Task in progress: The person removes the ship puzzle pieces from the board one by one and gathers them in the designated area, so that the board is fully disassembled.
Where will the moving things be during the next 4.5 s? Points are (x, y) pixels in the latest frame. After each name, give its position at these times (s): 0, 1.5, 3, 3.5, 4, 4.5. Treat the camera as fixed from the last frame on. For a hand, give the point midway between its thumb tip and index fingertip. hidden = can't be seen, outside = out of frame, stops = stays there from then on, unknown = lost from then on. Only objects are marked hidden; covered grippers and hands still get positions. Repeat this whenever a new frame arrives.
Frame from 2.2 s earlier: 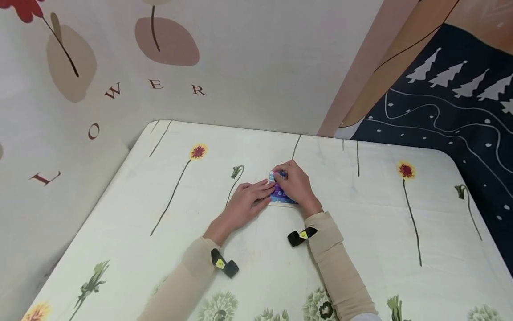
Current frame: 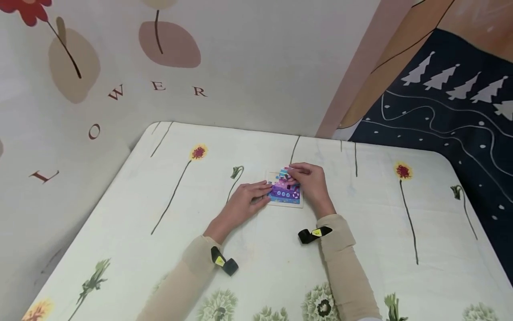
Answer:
teal and white corner puzzle piece: (284, 174) (324, 188) hidden (325, 188) stops
right hand: (282, 168) (320, 185) (291, 169) (273, 171) (271, 177) (272, 178)

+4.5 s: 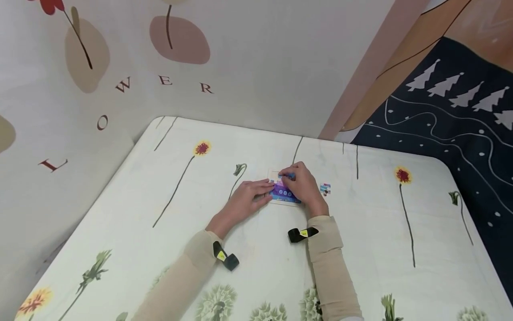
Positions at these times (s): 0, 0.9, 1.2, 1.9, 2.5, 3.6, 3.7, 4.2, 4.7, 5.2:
blue puzzle piece with pink ship windows: (285, 177) (285, 175) (286, 175) (287, 175) (286, 175) (343, 190) (347, 192) stops
right hand: (275, 177) (280, 173) (282, 175) (282, 174) (283, 174) (343, 187) (347, 189) stops

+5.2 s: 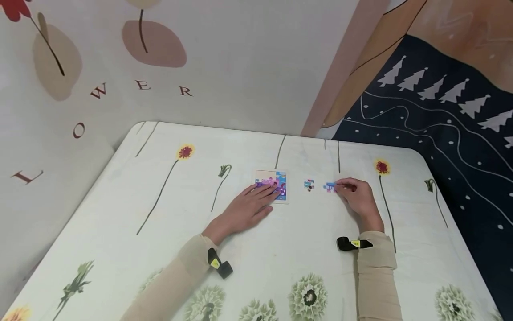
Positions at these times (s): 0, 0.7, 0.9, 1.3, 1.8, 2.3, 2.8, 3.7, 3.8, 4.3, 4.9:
light blue corner puzzle piece: (281, 177) (281, 177) (281, 177) (281, 177) (281, 177) (280, 177) (282, 176) (281, 175) (280, 175) (281, 174) (299, 174)
right hand: (330, 185) (330, 184) (330, 185) (323, 178) (283, 176) (271, 179) (272, 180) (274, 175) (274, 175) (276, 172) (295, 170)

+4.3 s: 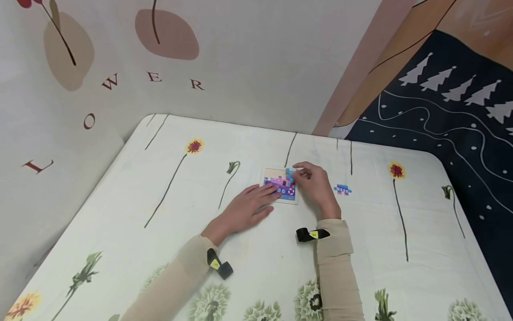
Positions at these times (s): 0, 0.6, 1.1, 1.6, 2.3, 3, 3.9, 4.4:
light blue corner puzzle piece: (290, 173) (310, 175) (347, 182) (366, 191) stops
right hand: (286, 170) (306, 170) (345, 178) (364, 188) (363, 192) stops

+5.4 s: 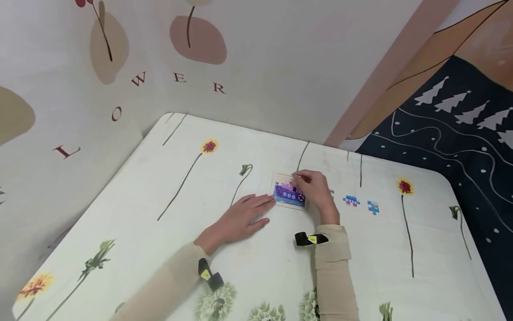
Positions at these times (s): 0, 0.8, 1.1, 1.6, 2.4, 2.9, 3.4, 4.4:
right hand: (287, 176) (272, 184) stops

